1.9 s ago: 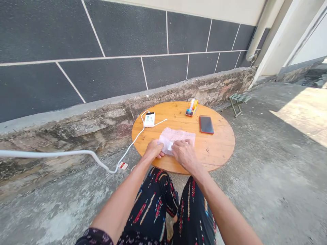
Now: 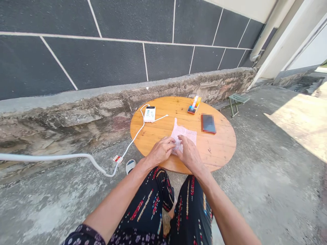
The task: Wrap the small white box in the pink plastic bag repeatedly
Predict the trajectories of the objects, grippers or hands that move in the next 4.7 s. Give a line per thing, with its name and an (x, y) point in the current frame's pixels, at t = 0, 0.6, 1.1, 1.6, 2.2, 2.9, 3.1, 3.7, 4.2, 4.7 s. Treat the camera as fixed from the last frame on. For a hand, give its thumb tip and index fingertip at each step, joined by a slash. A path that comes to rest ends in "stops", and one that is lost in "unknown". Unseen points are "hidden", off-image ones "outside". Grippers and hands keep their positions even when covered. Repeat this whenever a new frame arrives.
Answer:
pink plastic bag: (183, 137) (182, 143) (181, 142) (179, 141) (180, 139) (179, 137) (179, 137) (175, 137) stops
left hand: (172, 147)/(178, 149) (171, 148)/(175, 151) (171, 148)/(175, 150) (171, 148)/(175, 150) (171, 148)/(175, 150) (173, 149)/(180, 148) (174, 150)/(178, 151) (170, 147)/(176, 144) (170, 147)/(177, 140) (173, 146)/(173, 146)
right hand: (178, 149)/(177, 138) (192, 149)/(195, 141) (184, 154)/(192, 146) (182, 149)/(188, 147) (183, 148)/(187, 139) (183, 145)/(187, 137) (183, 143)/(187, 136) (178, 141)/(182, 133) (177, 147)/(177, 134) (178, 147)/(172, 132)

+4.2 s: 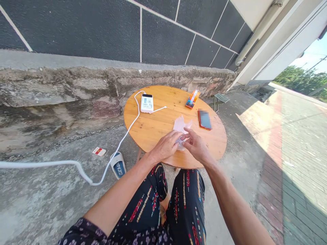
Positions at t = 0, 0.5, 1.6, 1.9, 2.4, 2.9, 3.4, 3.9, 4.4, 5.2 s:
left hand: (177, 143)/(185, 136) (180, 142)/(180, 142) (179, 142)/(182, 139) (180, 142)/(183, 142) (180, 142)/(187, 135) (180, 142)/(183, 142) (181, 141)/(184, 141) (181, 142)/(183, 138) (183, 140)/(182, 141) (183, 135)/(177, 138)
right hand: (184, 143)/(183, 129) (184, 143)/(178, 127) (191, 132)/(185, 128) (188, 130)/(184, 132) (183, 131)/(179, 133) (194, 136)/(187, 134) (189, 143)/(184, 136) (183, 147)/(183, 138) (187, 147)/(183, 142) (185, 152)/(183, 145)

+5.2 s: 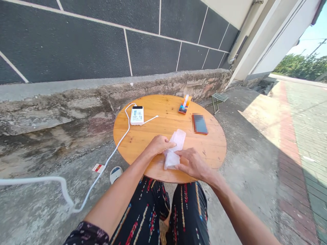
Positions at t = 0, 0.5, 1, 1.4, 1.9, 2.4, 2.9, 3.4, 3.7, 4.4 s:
pink plastic bag: (174, 149) (172, 146) (170, 144) (169, 143) (168, 146) (167, 147) (167, 147) (168, 146) (168, 146) (172, 149)
small white box: (172, 159) (172, 156) (170, 152) (169, 155) (167, 153) (166, 154) (166, 151) (167, 150) (168, 150) (172, 150)
left hand: (174, 145)/(169, 149) (170, 144)/(170, 145) (168, 143)/(168, 143) (168, 144)/(167, 144) (168, 143)/(167, 141) (167, 143)/(165, 143) (168, 143)/(168, 140) (170, 145)/(172, 140) (169, 144)/(171, 140) (168, 151)/(165, 140)
right hand: (176, 165)/(174, 156) (175, 159)/(175, 156) (174, 149)/(173, 148) (168, 161)/(172, 153) (168, 161)/(170, 152) (169, 161)/(169, 150) (169, 158)/(169, 146) (170, 153)/(170, 144) (171, 151)/(177, 133) (171, 155)/(175, 145)

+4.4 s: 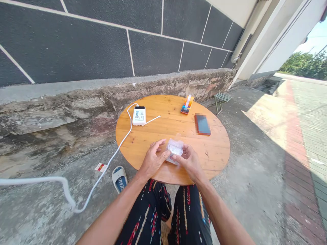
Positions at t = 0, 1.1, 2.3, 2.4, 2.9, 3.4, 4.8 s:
left hand: (169, 152)/(167, 140) (169, 156)/(170, 148) (171, 151)/(167, 138) (170, 149)/(169, 140) (172, 141)/(169, 145) (169, 143)/(167, 146) (173, 152)/(175, 145)
right hand: (173, 156)/(177, 146) (178, 146)/(173, 147) (174, 148)/(176, 137) (174, 149)/(178, 136) (175, 153)/(180, 137) (175, 151)/(179, 137) (180, 140)/(180, 134)

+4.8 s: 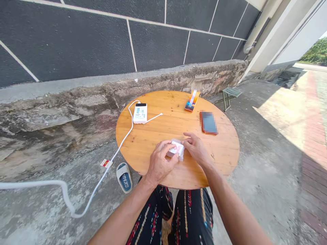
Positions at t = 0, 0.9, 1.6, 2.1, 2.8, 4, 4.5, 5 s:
left hand: (174, 154)/(176, 147) (175, 154)/(177, 146) (176, 154)/(177, 147) (176, 154)/(177, 147) (178, 153)/(175, 144) (176, 158)/(172, 137) stops
right hand: (182, 141)/(183, 134) (178, 138)/(178, 129) (180, 139)/(175, 133) (182, 138)/(176, 135) (187, 158)/(179, 148) (191, 209)/(188, 199) (178, 158)/(185, 134) (178, 157)/(183, 135)

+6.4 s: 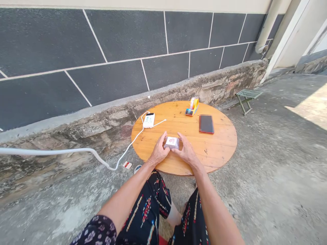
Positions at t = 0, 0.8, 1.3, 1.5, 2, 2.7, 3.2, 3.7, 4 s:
left hand: (167, 148)/(166, 133) (160, 173)/(164, 159) outside/(170, 241) (178, 192)/(181, 176) (190, 175)/(197, 168) (167, 148)/(166, 133) (166, 149)/(165, 133) (166, 149)/(169, 137) (167, 149)/(168, 134)

